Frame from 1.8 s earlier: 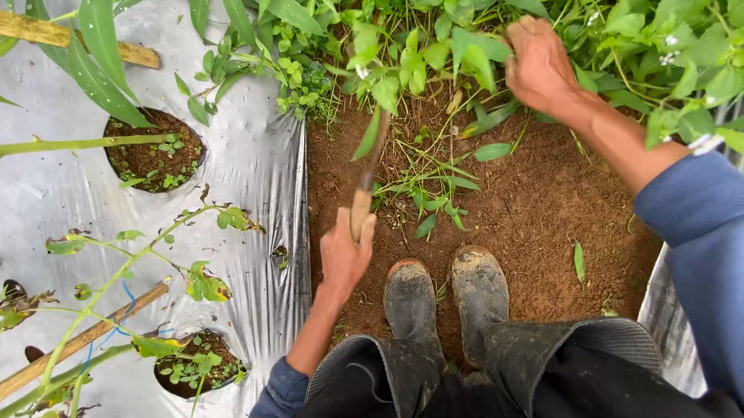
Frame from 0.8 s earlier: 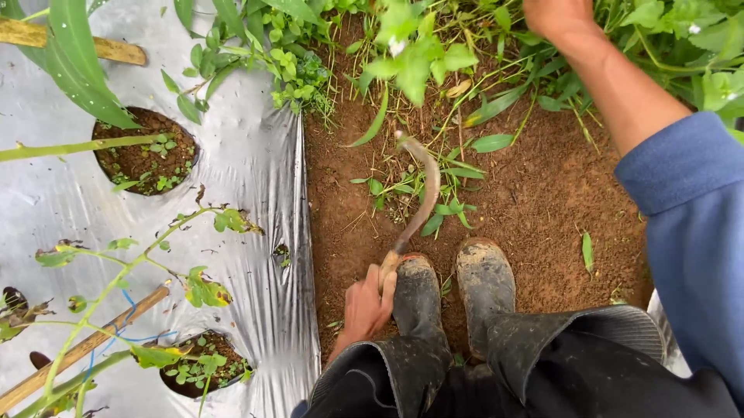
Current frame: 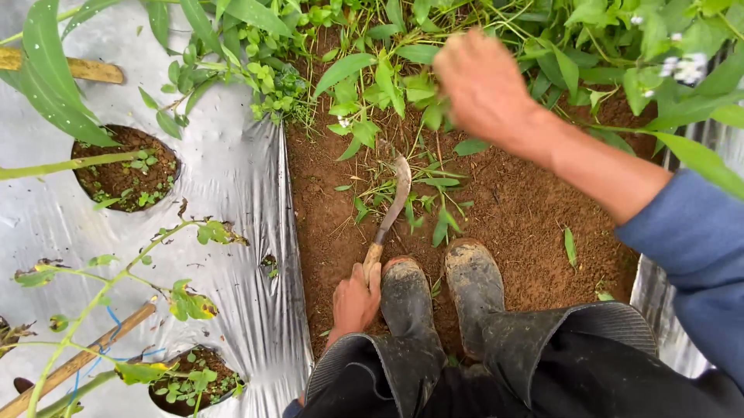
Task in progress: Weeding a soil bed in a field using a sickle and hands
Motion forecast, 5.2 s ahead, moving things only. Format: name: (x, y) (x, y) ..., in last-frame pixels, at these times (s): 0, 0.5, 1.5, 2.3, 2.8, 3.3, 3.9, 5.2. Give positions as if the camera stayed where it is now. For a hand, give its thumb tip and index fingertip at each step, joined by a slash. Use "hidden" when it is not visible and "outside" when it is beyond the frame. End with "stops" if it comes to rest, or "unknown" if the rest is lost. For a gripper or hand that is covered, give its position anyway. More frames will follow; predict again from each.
curved sickle with wooden handle: (385, 228) (405, 225) (385, 212) (382, 163) (377, 178) (380, 158) (368, 149) (352, 194)
left hand: (376, 266)/(365, 275) (384, 261)/(369, 277) (373, 250)/(364, 263) (372, 207)/(364, 222) (370, 215)/(366, 234) (369, 198)/(368, 219) (367, 199)/(362, 209) (347, 242)/(341, 238)
right hand: (468, 86)/(460, 66) (479, 1)/(471, 2) (422, 122)/(426, 123) (496, 30)/(483, 45) (518, 40)/(489, 22) (497, 50)/(481, 25) (482, 61)/(471, 19) (422, 207)/(412, 205)

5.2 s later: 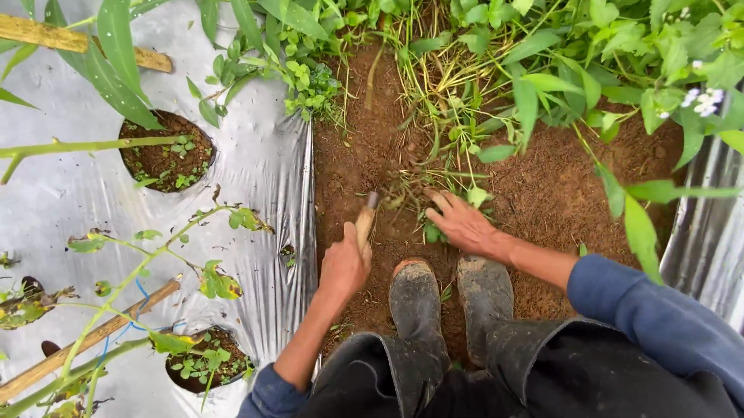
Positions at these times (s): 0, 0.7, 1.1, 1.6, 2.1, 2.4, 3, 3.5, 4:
curved sickle with wooden handle: (373, 200) (354, 242) (357, 245) (350, 217) (364, 152) (353, 212) (307, 232) (322, 232) (336, 228)
weed clump with soil-covered roots: hidden hidden hidden (440, 91) (439, 63) (422, 92) (422, 202) (428, 194) (428, 194)
left hand: (365, 245)/(360, 241) (373, 282)/(367, 286) (375, 284)/(367, 288) (362, 265)/(352, 261) (360, 203)/(357, 212) (349, 265)/(347, 270) (339, 272)/(327, 278) (350, 278)/(343, 283) (354, 272)/(344, 274)
right hand: (440, 218)/(430, 215) (424, 111)/(409, 111) (415, 77)/(409, 83) (442, 132)/(439, 129) (456, 50)/(454, 60) (437, 92)/(435, 108) (446, 242)/(438, 254) (418, 142)/(424, 129) (422, 141)/(423, 122)

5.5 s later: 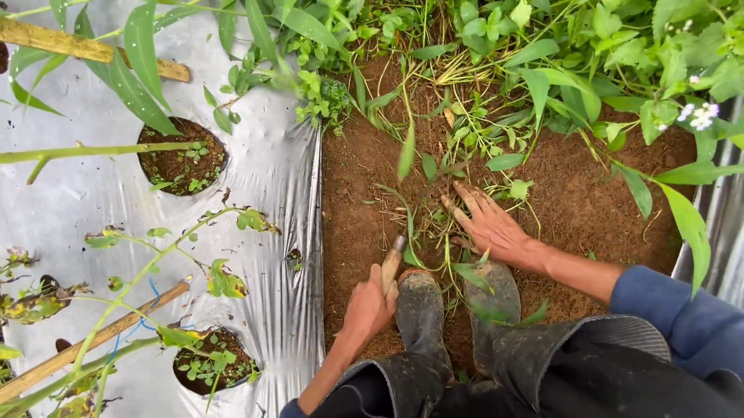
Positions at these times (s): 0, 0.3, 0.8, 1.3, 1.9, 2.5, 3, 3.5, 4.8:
curved sickle with wooden handle: (400, 243) (350, 186) (415, 243) (401, 258) (394, 237) (383, 266) (429, 239) (412, 238) (407, 217)
left hand: (392, 282)/(387, 281) (359, 237)/(352, 234) (393, 296)/(392, 281) (389, 310)/(382, 295) (385, 288)/(380, 272) (372, 306)/(362, 294) (410, 267)/(398, 268) (398, 270)/(383, 270) (405, 250)/(398, 266)
right hand: (457, 237)/(444, 200) (467, 235)/(442, 197) (484, 249)/(462, 220) (469, 251)/(437, 219) (446, 251)/(417, 223) (498, 227)/(483, 211) (588, 224)/(570, 208) (530, 242)/(545, 188) (505, 97)/(512, 95)

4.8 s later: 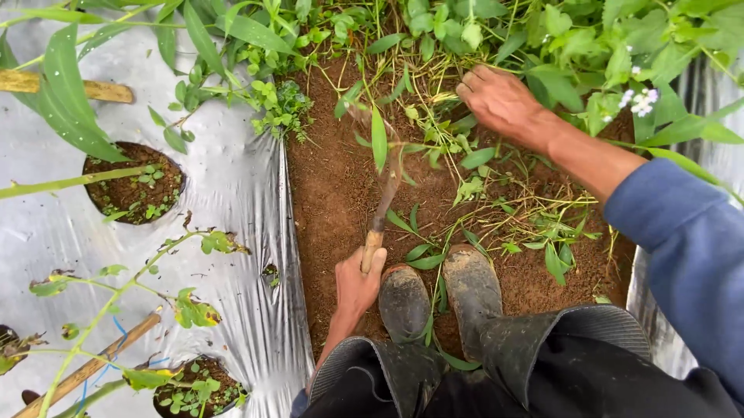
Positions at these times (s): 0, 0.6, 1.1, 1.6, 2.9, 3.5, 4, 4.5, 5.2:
curved sickle with wooden handle: (380, 218) (423, 110) (406, 216) (388, 192) (433, 121) (393, 210) (356, 299) (389, 209) (408, 191)
tall leafy weed with white flowers: (575, 75) (575, 75) (561, 114) (575, 166) (686, 174) stops
left hand: (382, 252)/(377, 269) (409, 140)/(415, 173) (399, 248)/(405, 269) (396, 231)/(397, 239) (431, 161)/(422, 164) (395, 250)/(380, 250) (362, 302)/(353, 289) (387, 238)/(371, 242) (404, 223)/(389, 227)
right hand: (461, 90)/(469, 88) (507, 116)/(478, 95) (501, 173)/(501, 169) (614, 254)/(602, 258) (556, 104)/(564, 110) (514, 183)/(511, 187) (562, 224)/(557, 228) (487, 200)/(527, 175) (555, 176)/(551, 182)

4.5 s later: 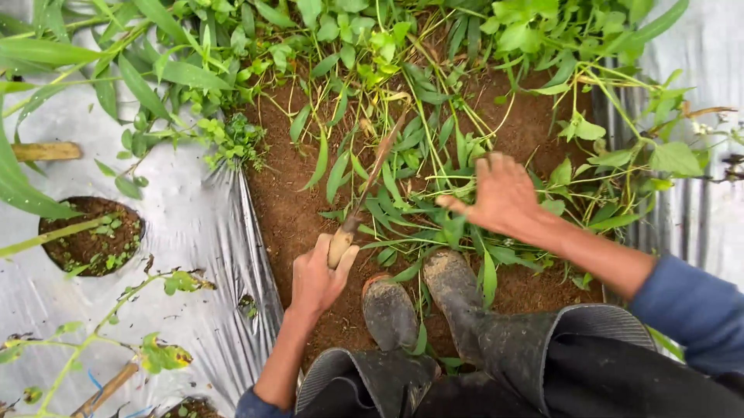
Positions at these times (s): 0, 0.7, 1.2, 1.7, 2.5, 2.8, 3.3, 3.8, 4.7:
curved sickle with wooden handle: (353, 217) (371, 197) (341, 280) (290, 223) (346, 266) (339, 272) (345, 249) (364, 232) (391, 156)
left hand: (355, 246)/(341, 252) (370, 229)/(359, 235) (344, 313)/(324, 320) (300, 265)/(291, 266) (335, 305)/(328, 301) (338, 311)/(329, 309) (334, 289)/(317, 285) (347, 272)/(330, 266) (377, 206)/(368, 200)
right hand: (444, 195)/(481, 165) (506, 162)/(505, 168) (508, 174)/(503, 190) (459, 233)/(462, 197) (486, 196)/(495, 200) (480, 190)/(481, 179) (488, 227)/(486, 200) (469, 132)/(477, 120) (495, 130)/(494, 133)

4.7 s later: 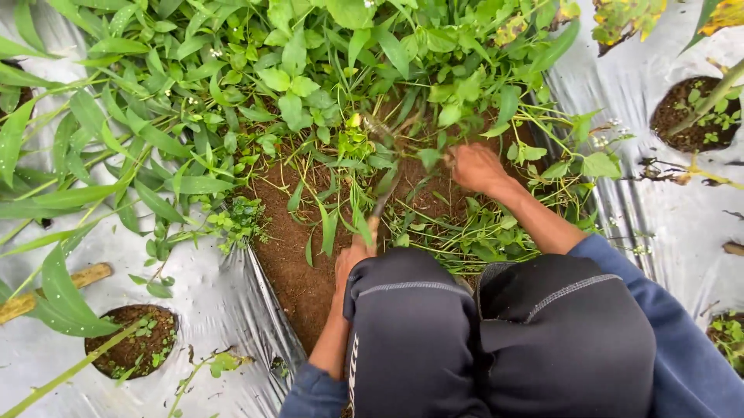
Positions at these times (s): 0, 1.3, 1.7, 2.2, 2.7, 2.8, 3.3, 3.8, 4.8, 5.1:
curved sickle with wooden handle: (379, 209) (367, 197) (370, 248) (373, 292) (323, 310) (323, 281) (380, 257) (352, 244) (282, 263) (380, 288)
left hand: (377, 256)/(367, 250) (365, 215)/(353, 225) (372, 252)/(368, 265) (362, 318)/(373, 332) (325, 335)/(343, 364) (331, 313)/(337, 337) (371, 289)/(361, 298) (360, 279)/(347, 292) (303, 296)/(302, 304) (371, 332)/(364, 324)
right hand: (460, 172)/(460, 173) (453, 181)/(447, 183) (472, 198)/(477, 208) (502, 207)/(504, 206) (360, 233)/(393, 220) (372, 230)/(385, 206) (412, 200)/(418, 208) (412, 210)/(421, 219) (488, 259)/(487, 225) (422, 208)/(437, 196)

